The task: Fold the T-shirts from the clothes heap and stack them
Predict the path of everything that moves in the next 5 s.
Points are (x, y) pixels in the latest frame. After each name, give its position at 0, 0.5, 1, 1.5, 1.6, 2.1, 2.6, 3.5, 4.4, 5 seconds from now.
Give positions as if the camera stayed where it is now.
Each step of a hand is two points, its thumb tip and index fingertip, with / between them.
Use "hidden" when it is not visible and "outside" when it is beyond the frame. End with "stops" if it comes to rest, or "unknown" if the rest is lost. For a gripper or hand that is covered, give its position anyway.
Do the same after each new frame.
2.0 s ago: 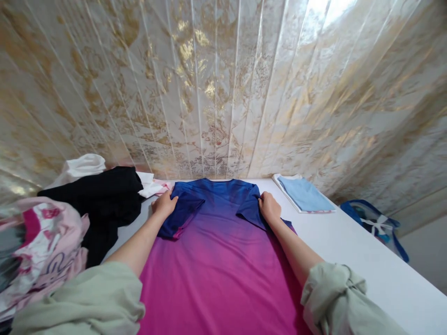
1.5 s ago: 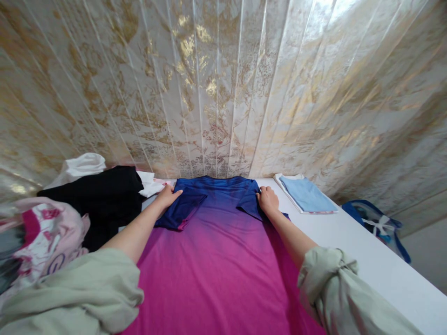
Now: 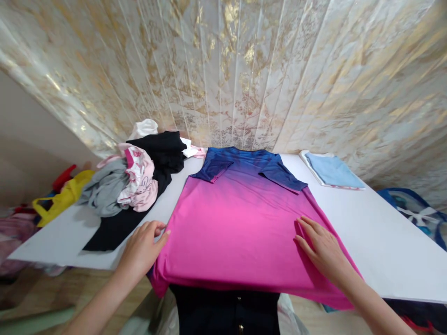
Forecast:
pink and blue T-shirt: (241, 216) (241, 216) (230, 218) (228, 208) (227, 208) (233, 206) (225, 203) (250, 206) (254, 206) (256, 211)
left hand: (168, 231)/(165, 230) (171, 236)/(165, 234) (181, 213)/(180, 215) (198, 176)/(196, 178) (201, 174)/(200, 176) (209, 174)/(210, 174) (200, 167)/(202, 168) (249, 178)/(247, 174) (248, 195)/(244, 189) (238, 213)/(243, 204)
right hand: (297, 234)/(293, 219) (279, 231)/(273, 219) (212, 190)/(210, 186) (213, 173)/(219, 165) (213, 172)/(219, 164) (219, 165)/(218, 167) (199, 158)/(207, 164) (238, 159)/(236, 160) (240, 160)/(240, 153) (244, 168)/(244, 164)

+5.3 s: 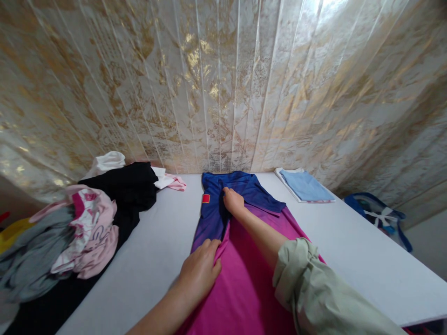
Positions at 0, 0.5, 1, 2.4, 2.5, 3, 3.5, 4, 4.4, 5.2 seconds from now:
pink and blue T-shirt: (241, 249) (248, 269) (252, 284) (254, 293) (252, 287) (253, 275) (252, 266) (254, 237) (253, 229) (253, 227)
left hand: (216, 260)/(222, 246) (188, 324)/(188, 307) (174, 331)/outside outside outside outside (192, 258)/(190, 256) (206, 198)/(202, 201) (205, 193)/(205, 188) (201, 186)/(202, 184)
right hand: (226, 196)/(224, 192) (234, 237)/(221, 231) (231, 251)/(219, 248) (240, 258)/(232, 257) (244, 251)/(236, 253) outside (251, 305)/(239, 304) (214, 241)/(216, 220) (220, 232)/(222, 215) (220, 232)/(221, 215)

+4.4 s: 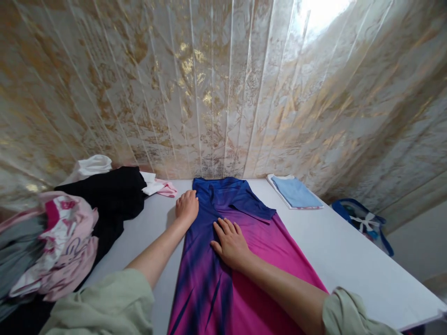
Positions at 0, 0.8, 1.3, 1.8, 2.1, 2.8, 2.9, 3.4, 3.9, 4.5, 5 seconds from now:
pink and blue T-shirt: (244, 237) (245, 234) (236, 243) (244, 240) (239, 237) (222, 233) (220, 232) (219, 232) (217, 234) (218, 242) (218, 250)
left hand: (196, 200)/(196, 194) (192, 192)/(194, 190) (242, 204)/(246, 205) (260, 204)/(259, 210) (264, 192)/(255, 202) (236, 192)/(234, 194) unknown
right hand: (211, 241)/(213, 222) (211, 241)/(212, 223) (275, 229)/(272, 220) (297, 260)/(301, 267) (269, 250)/(260, 235) (236, 258)/(227, 238) (232, 262)/(224, 243) (237, 267)/(224, 251) (237, 273)/(228, 251) outside outside

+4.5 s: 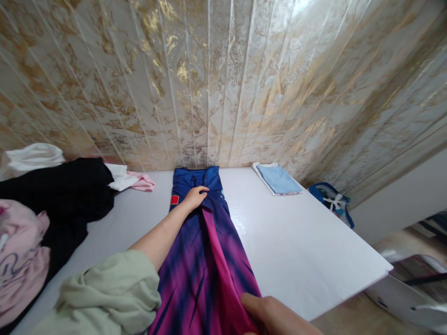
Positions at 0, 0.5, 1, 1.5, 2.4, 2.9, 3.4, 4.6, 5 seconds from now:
pink and blue T-shirt: (203, 237) (202, 246) (200, 269) (202, 268) (202, 273) (202, 266) (201, 276) (202, 261) (202, 261)
left hand: (206, 193)/(210, 191) (198, 200)/(198, 191) (207, 223)/(200, 203) (190, 210)/(191, 202) outside outside outside outside/(202, 331) outside
right hand: outside/(240, 334) outside outside outside outside outside outside (192, 243)/(189, 223) (195, 217)/(192, 204)

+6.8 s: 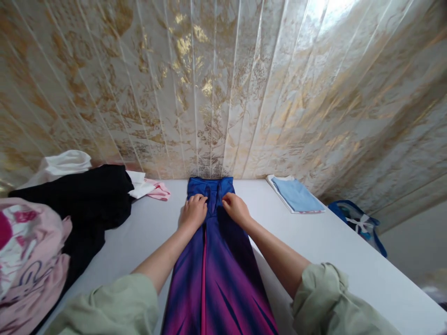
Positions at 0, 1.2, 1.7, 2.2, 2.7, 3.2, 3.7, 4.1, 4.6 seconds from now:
pink and blue T-shirt: (213, 249) (211, 242) (211, 242) (210, 239) stops
left hand: (205, 204)/(208, 199) (209, 206)/(211, 199) (209, 205)/(209, 197) (206, 205)/(209, 198) (205, 205)/(207, 198) (204, 211)/(200, 200) (203, 213)/(197, 201) (204, 212)/(197, 200) (204, 219)/(204, 216)
right hand: (224, 202)/(222, 202) (213, 196)/(212, 189) (219, 188)/(216, 186) (209, 188)/(210, 190) (208, 191)/(205, 188) (208, 195)/(206, 187) (191, 193)/(193, 186) (211, 194)/(211, 186) (212, 215)/(217, 202)

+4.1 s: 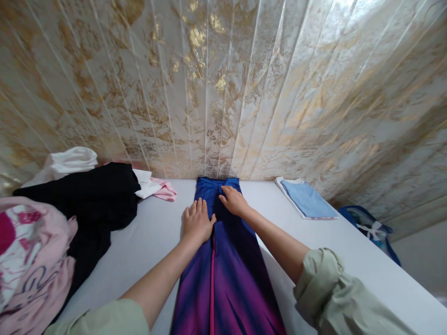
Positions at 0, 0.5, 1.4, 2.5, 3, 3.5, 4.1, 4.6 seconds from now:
pink and blue T-shirt: (220, 251) (220, 251) (220, 251) (235, 320) (226, 298) outside outside outside
left hand: (213, 214)/(205, 202) (214, 223)/(213, 220) (228, 259)/(225, 234) unknown
right hand: (220, 197)/(220, 188) (221, 218)/(225, 204) (233, 245)/(230, 225) outside outside unknown

